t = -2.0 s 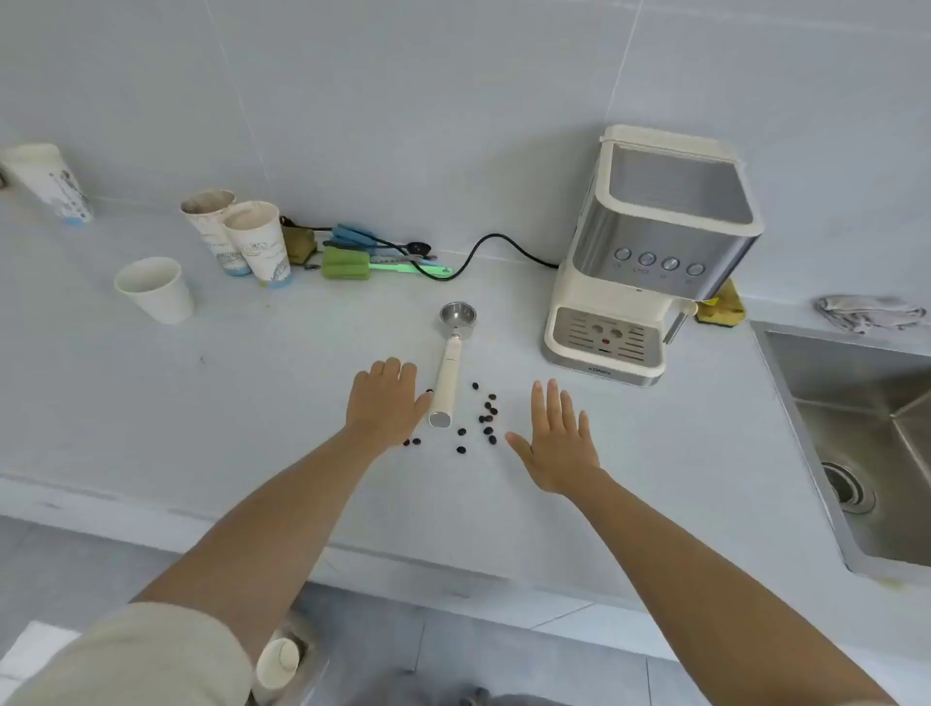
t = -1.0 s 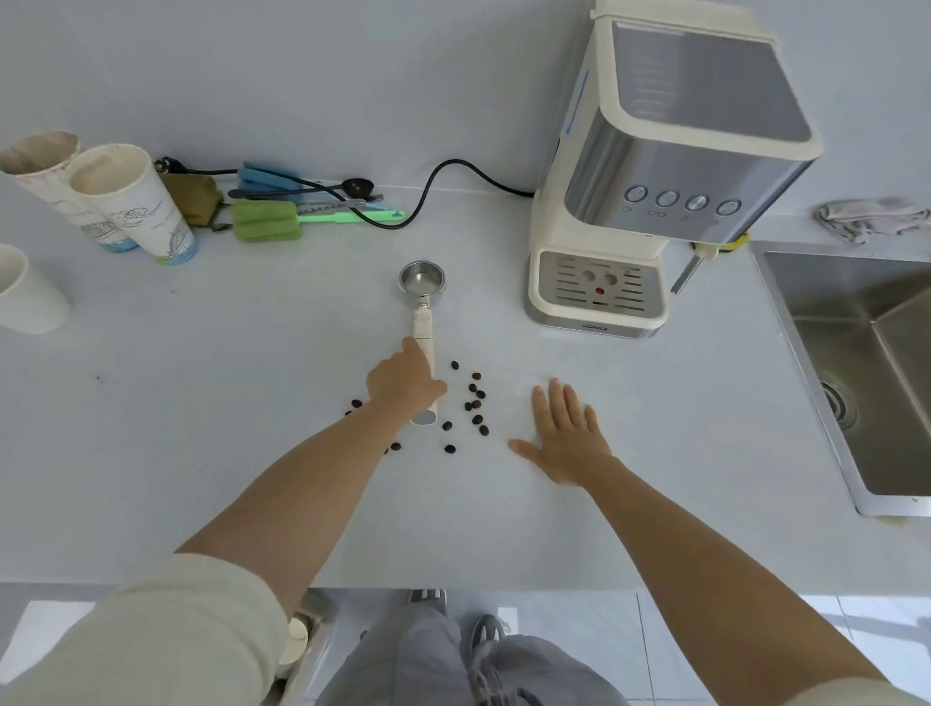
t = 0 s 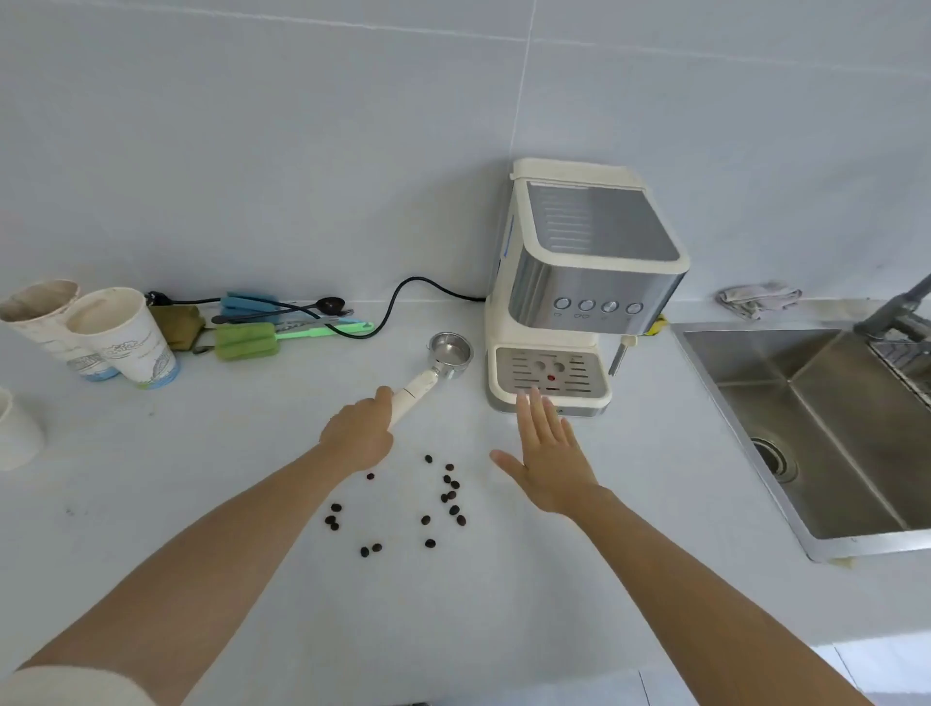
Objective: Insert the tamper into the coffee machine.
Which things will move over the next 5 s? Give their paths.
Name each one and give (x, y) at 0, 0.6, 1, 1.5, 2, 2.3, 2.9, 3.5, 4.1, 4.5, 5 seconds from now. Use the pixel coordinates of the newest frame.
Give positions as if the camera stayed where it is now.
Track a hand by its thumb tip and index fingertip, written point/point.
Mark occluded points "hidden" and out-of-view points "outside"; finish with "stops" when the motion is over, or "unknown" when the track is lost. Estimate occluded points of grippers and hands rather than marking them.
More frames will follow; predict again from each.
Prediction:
portafilter with cream handle: (415, 390) (478, 363) (504, 364) (517, 356) (516, 340) (506, 336) (527, 345) (555, 352) (570, 359) (572, 359) (567, 365)
left hand: (379, 428)/(380, 399) (435, 393)/(438, 369) (468, 398)/(462, 377) (479, 384)/(478, 362) (490, 358)/(493, 333) (485, 350)/(491, 327) (503, 367)/(503, 342) (565, 395)/(561, 387) (584, 403)/(581, 393) (595, 383)/(586, 385) (534, 364)/(508, 343)
right hand: (490, 443)/(522, 391) (622, 260)/(651, 205) (612, 252)/(602, 227) (606, 248)/(594, 226) (605, 245)/(594, 222) (606, 241)/(594, 224) (606, 242)/(594, 223) (593, 264)/(594, 223) (589, 270)/(598, 227) (592, 266)/(595, 221) (594, 260)/(594, 228)

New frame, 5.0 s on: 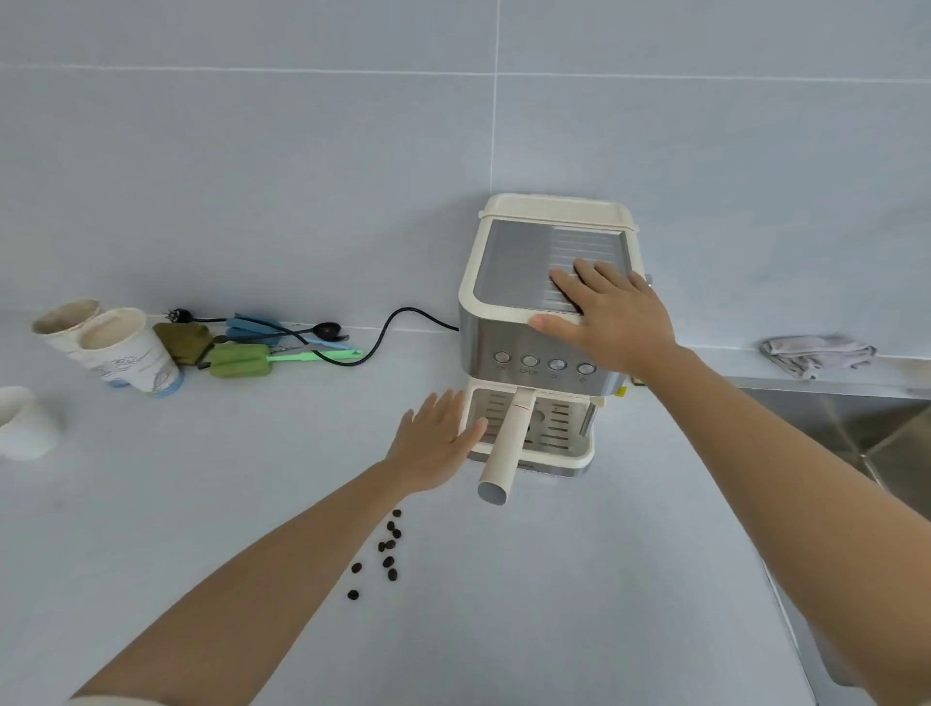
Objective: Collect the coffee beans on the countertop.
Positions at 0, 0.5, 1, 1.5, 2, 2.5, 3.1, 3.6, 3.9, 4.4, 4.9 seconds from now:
dark coffee beans: (381, 553) (381, 553) (381, 553) (381, 553) (363, 545) (367, 546) (365, 549) (360, 555) (352, 565) stops
left hand: (476, 419)/(461, 391) (363, 350)/(327, 298) (214, 367)/(216, 329) (257, 500)/(239, 446) (287, 589)/(250, 519) (316, 564)/(299, 507) (300, 516)/(304, 472) (313, 546)/(330, 500) (306, 576)/(323, 523) (313, 570)/(317, 512) (271, 519)/(285, 496)
right hand: (534, 313)/(551, 274) (487, 311)/(514, 245) (315, 375)/(346, 307) (323, 517)/(363, 454) (382, 579)/(426, 522) (347, 575)/(383, 524) (377, 528)/(402, 481) (344, 547)/(356, 500) (312, 584)/(347, 517) (328, 578)/(354, 521) (314, 571)/(342, 510)

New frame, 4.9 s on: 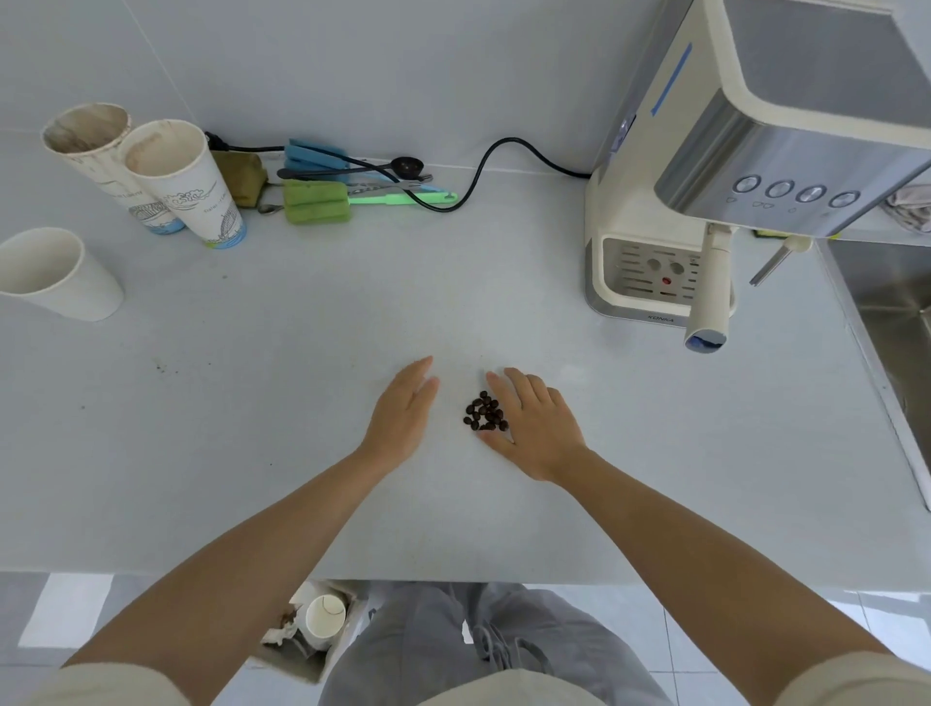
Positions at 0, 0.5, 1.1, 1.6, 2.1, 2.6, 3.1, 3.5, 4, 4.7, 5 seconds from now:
dark coffee beans: (484, 413) (467, 402) (464, 399) (451, 429) (446, 433) (441, 437) (416, 449) (409, 451) (407, 459) (416, 455) (418, 449)
left hand: (429, 376)/(426, 354) (404, 410)/(445, 422) (420, 419)/(462, 436) (448, 406)/(490, 405) (459, 426)/(463, 415) (432, 411)/(468, 418) (412, 422)/(446, 431) (407, 425)/(439, 434) (402, 432)/(434, 441) (412, 431)/(445, 439) (412, 425)/(445, 432)
right hand: (479, 424)/(490, 366) (482, 424)/(486, 412) (490, 432)/(486, 418) (446, 404)/(467, 410) (452, 415)/(457, 433) (497, 392)/(503, 376) (537, 427)/(529, 429) (502, 405)/(495, 408) (441, 408)/(450, 384) (477, 434)/(480, 429) (473, 424)/(480, 421)

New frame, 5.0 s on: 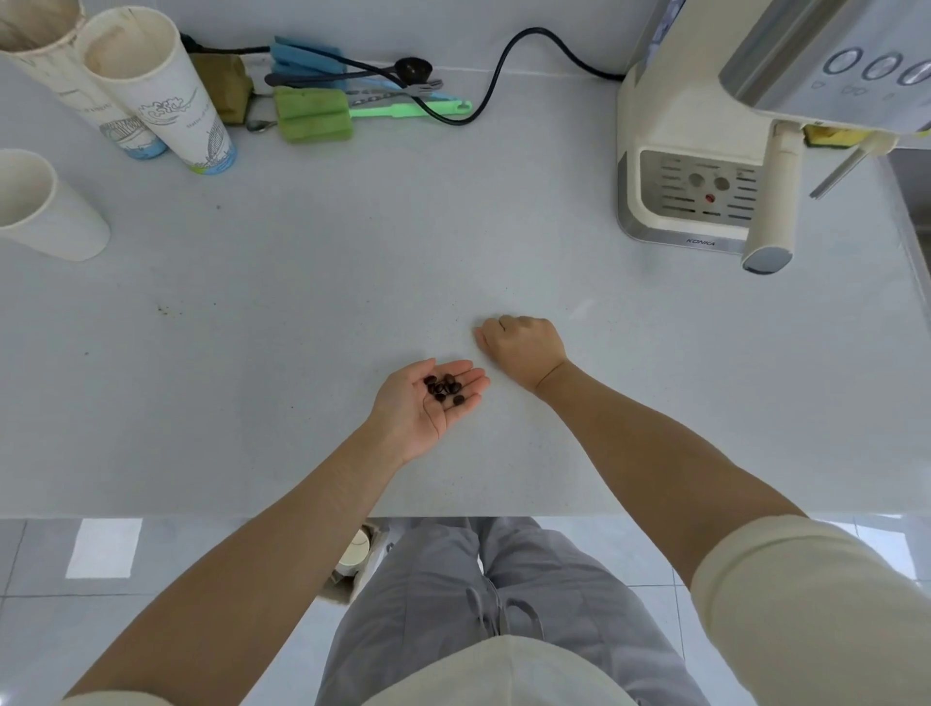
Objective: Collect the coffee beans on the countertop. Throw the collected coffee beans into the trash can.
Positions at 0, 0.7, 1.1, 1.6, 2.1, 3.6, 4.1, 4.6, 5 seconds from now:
dark coffee beans: (445, 389) (452, 398) (456, 403) (439, 428) (445, 430) (378, 362) (366, 489) (360, 550) (357, 579)
left hand: (437, 364)/(473, 370) (473, 391)/(477, 371) (451, 373)/(488, 380) (435, 399)/(471, 403) (442, 400)/(479, 409) (366, 334)/(395, 316) unknown
right hand: (498, 361)/(508, 358) (463, 371)/(487, 386) (519, 349)/(505, 316) (533, 361)/(531, 352) (505, 365)/(497, 356) (396, 338)/(379, 302) (264, 597)/(240, 564) (390, 621)/(363, 621) unknown

